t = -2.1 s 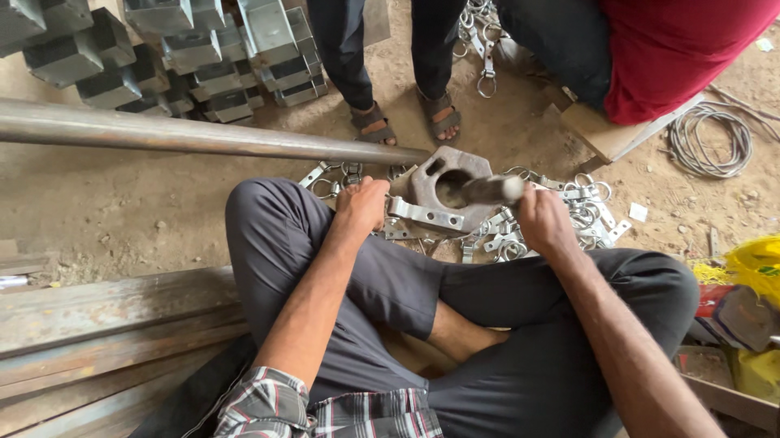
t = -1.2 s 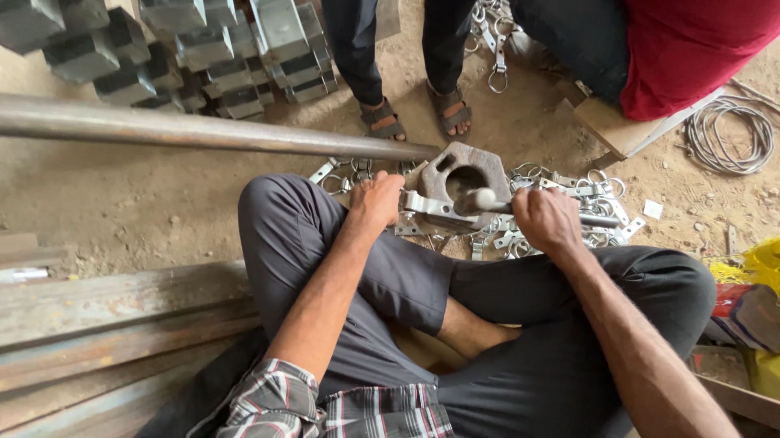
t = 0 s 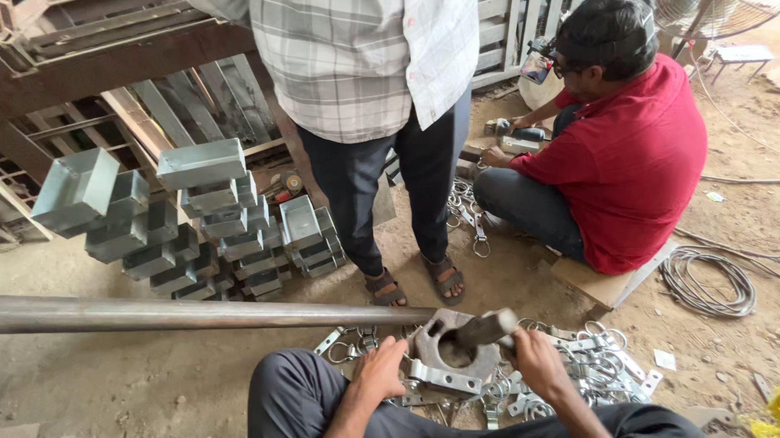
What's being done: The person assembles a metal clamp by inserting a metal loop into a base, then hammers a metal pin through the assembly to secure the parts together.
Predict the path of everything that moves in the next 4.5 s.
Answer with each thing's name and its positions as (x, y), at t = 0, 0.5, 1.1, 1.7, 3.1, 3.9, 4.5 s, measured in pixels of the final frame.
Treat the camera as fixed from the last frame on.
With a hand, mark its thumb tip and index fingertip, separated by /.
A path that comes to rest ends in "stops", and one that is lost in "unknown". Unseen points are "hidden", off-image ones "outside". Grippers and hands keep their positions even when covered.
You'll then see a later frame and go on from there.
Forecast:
ball-peen hammer: (501, 333) (561, 311) (481, 356) (490, 375) (482, 374) (478, 376) (472, 372)
metal strap clamp with ring: (430, 374) (432, 366) (432, 357) (431, 362) (427, 322) (425, 327) (424, 354)
left hand: (401, 383)/(402, 349) (411, 382)/(411, 350) (429, 384)/(409, 351) (420, 389)/(409, 362) (420, 353)/(431, 338) (423, 330)/(417, 347) (411, 381)/(407, 358)
right hand: (516, 329)/(511, 356) (575, 310)/(543, 324) (482, 347)/(492, 348) (493, 361)/(512, 384) (479, 362)/(490, 374) (463, 388)/(479, 382) (461, 384)/(477, 382)

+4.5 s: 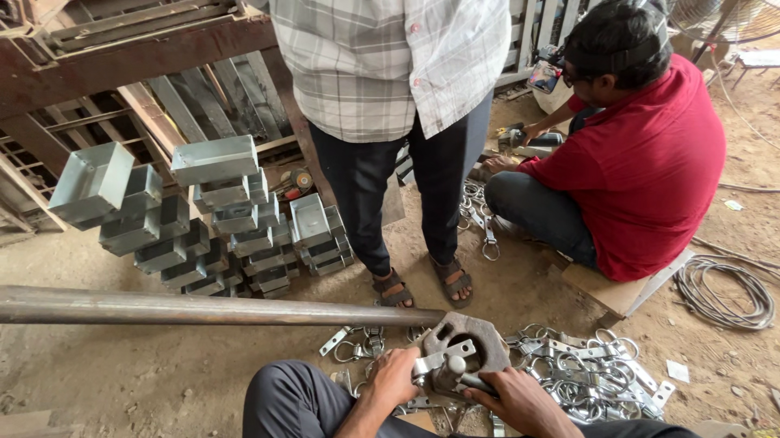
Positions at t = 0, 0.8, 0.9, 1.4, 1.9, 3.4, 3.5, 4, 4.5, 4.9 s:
ball-peen hammer: (478, 382) (479, 375) (467, 373) (488, 354) (467, 363) (509, 334) (516, 338) (511, 341) (515, 346) (509, 350)
metal strap clamp with ring: (429, 361) (431, 360) (431, 360) (431, 361) (431, 360) (420, 333) (425, 338) (426, 323) stops
left hand: (415, 388)/(412, 365) (416, 382)/(414, 351) (414, 378)/(413, 357) (415, 389)/(409, 369) (417, 387)/(410, 364) (423, 369)/(414, 360) (426, 374)/(417, 366) (440, 355)/(419, 336) (443, 347)/(418, 329) (443, 350)/(416, 328)
right hand: (467, 394)/(483, 392) (466, 388)/(484, 391) (469, 389)/(481, 387) (483, 357)/(487, 350) (463, 370)/(477, 365) (485, 358)/(510, 348) (490, 364)/(515, 354) (488, 361)/(514, 361) (492, 368)/(516, 367) (489, 364)/(513, 367)

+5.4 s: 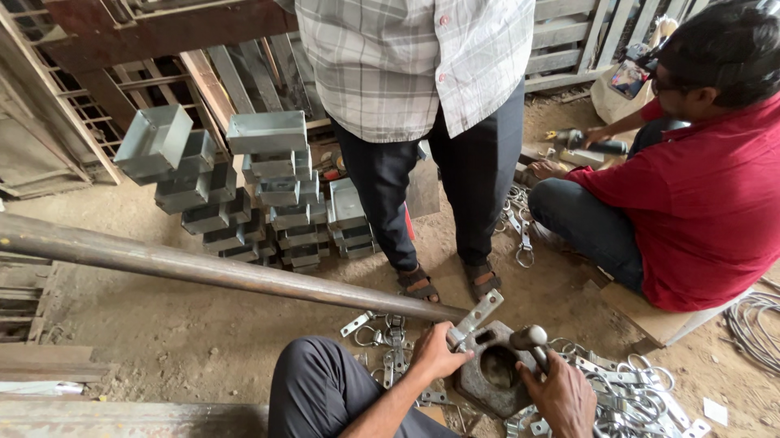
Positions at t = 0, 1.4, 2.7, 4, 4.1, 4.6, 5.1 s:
metal strap clamp with ring: (464, 327) (441, 312) (457, 340) (457, 351) stops
left hand: (471, 358)/(453, 335) (450, 338)/(446, 327) (436, 364)/(435, 337) (435, 382)/(432, 350) (434, 382)/(431, 349) (429, 377)/(431, 345) (430, 376)/(430, 345)
right hand: (520, 368)/(543, 374) (520, 360)/(542, 360) (519, 353)/(538, 346) (529, 358)/(543, 367) (529, 359)/(543, 367) (529, 364)/(544, 362) (523, 367)/(555, 319)

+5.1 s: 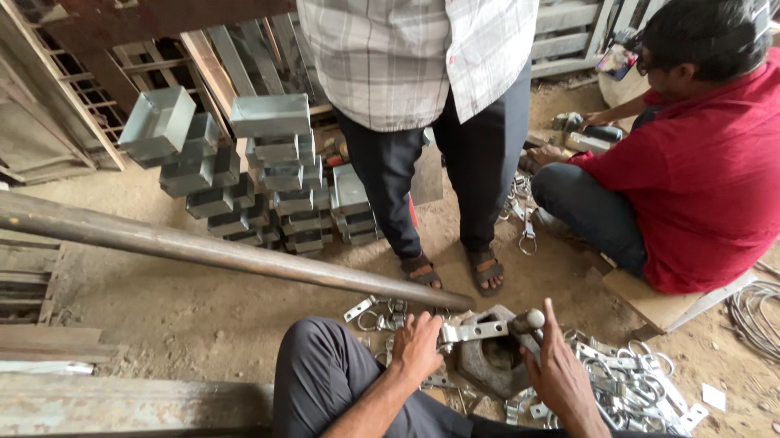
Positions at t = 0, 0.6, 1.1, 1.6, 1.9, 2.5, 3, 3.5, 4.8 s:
metal strap clamp with ring: (458, 333) (458, 335) (459, 334) (458, 334) (459, 333) (459, 333) (458, 330) (460, 331) (470, 348)
left hand: (433, 358)/(433, 328) (434, 359)/(434, 331) (435, 359)/(433, 331) (435, 359)/(431, 328) (437, 360)/(431, 327) (434, 354)/(434, 325) (431, 352)/(432, 320) (435, 347)/(437, 319) (431, 351)/(451, 329)
right hand: (525, 348)/(557, 301) (534, 347)/(543, 321) (534, 346)/(543, 321) (534, 348)/(544, 321) (533, 347)/(545, 320) (533, 343)/(552, 330) (532, 341)/(546, 342) (531, 351)/(545, 347) (535, 355)/(552, 360)

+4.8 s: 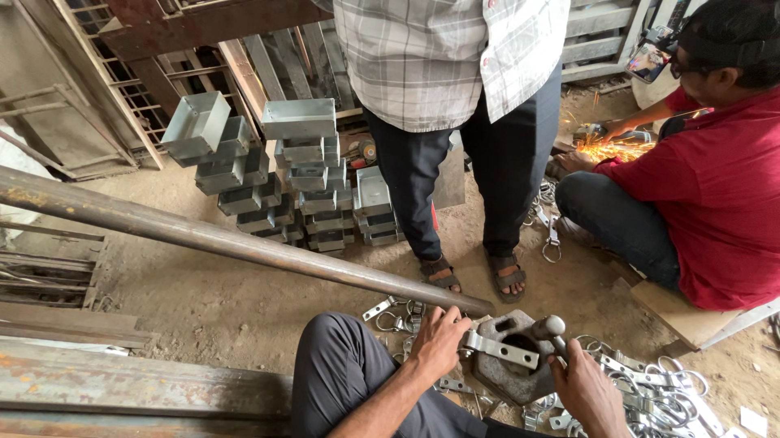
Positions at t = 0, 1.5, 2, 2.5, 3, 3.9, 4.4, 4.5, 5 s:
ball-peen hammer: (558, 343) (574, 336) (581, 343) (555, 332) (538, 317) (523, 324) (542, 296) (514, 320) (546, 298)
metal strap clamp with ring: (485, 346) (515, 334) (504, 315) (499, 307) (501, 304) (499, 300) (497, 296) stops
left hand: (445, 345)/(466, 325) (493, 298)/(494, 290) (477, 279)/(481, 270) (474, 270)/(477, 277) (474, 264)/(479, 271) (470, 263)/(474, 257) (471, 262)/(474, 256) (471, 264)/(475, 259) (465, 263)/(469, 257)
right hand: (552, 358)/(569, 364) (563, 336)/(574, 319) (585, 341)/(561, 334) (549, 347)/(562, 313) (534, 337)/(544, 304) (522, 343)/(524, 310) (541, 324)/(548, 286) (519, 347)/(515, 312) (545, 325)/(557, 293)

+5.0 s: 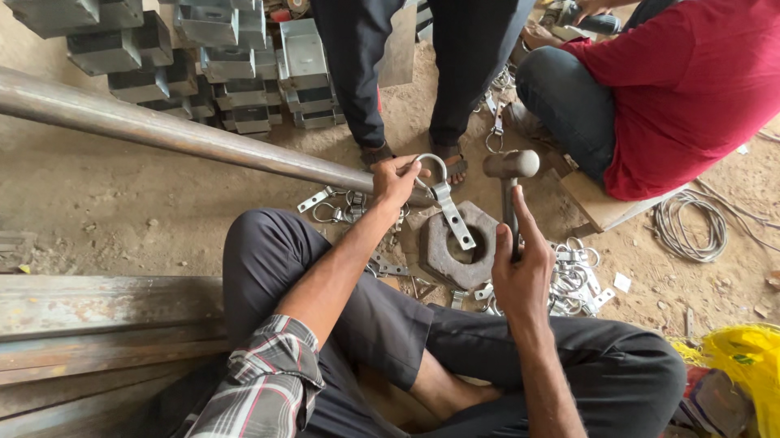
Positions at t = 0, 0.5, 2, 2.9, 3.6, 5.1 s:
ball-peen hammer: (509, 204) (495, 241) (515, 245) (522, 236) (503, 237) (535, 232)
metal strap clamp with ring: (445, 201) (443, 205) (474, 212) (484, 211) (478, 213) (475, 197)
left hand: (418, 165)/(422, 157) (411, 161)/(419, 161) (493, 163)/(492, 167) (482, 250)/(496, 189) (476, 248)/(490, 188) (474, 208)/(472, 180)
right hand: (505, 233)/(521, 199) (485, 247)/(495, 232) (506, 258)/(520, 235) (516, 253)/(528, 219) (499, 255)/(507, 216) (524, 227)/(522, 232)

